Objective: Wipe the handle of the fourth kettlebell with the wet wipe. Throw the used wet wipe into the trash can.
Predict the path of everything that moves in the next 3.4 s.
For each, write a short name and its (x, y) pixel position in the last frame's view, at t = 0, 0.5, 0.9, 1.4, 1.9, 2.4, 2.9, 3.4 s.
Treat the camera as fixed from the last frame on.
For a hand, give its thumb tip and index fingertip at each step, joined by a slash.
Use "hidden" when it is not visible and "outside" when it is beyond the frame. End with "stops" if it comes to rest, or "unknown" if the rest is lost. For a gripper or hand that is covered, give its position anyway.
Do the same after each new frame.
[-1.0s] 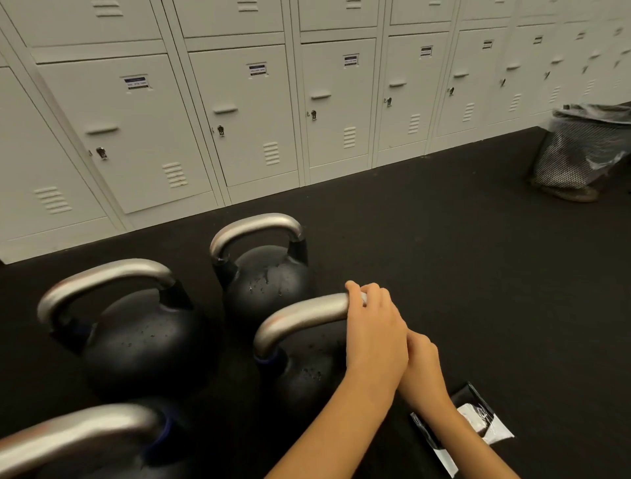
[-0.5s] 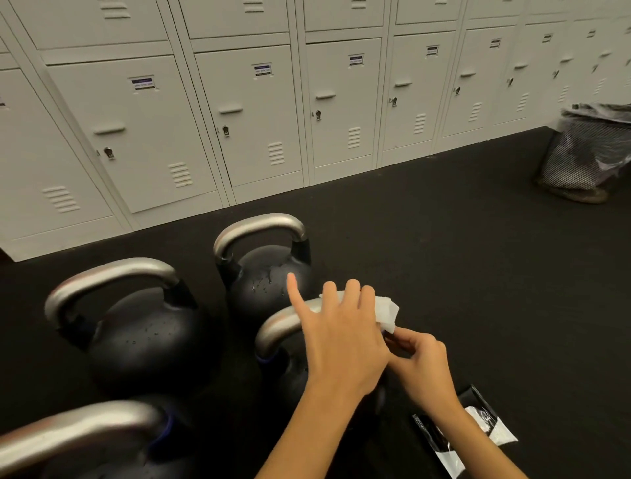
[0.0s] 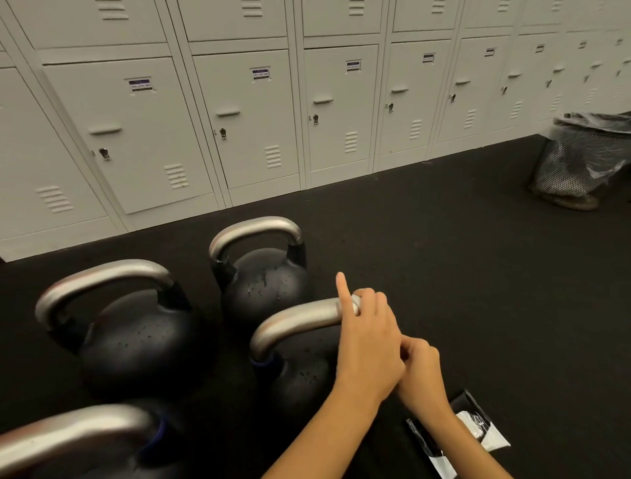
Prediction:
white wet wipe: (355, 304) (356, 316) (313, 323) (267, 332) (240, 236) (21, 194) outside outside
left hand: (386, 337)/(370, 332) (338, 335)/(342, 294) (296, 341)/(293, 300) (260, 343)/(258, 319) (228, 223)/(231, 232) outside/(2, 175) outside outside
right hand: (379, 357)/(374, 355) (362, 355)/(364, 327) (361, 355)/(364, 330) (360, 355)/(363, 328) (272, 239)/(275, 216) (16, 182)/(50, 187) outside outside

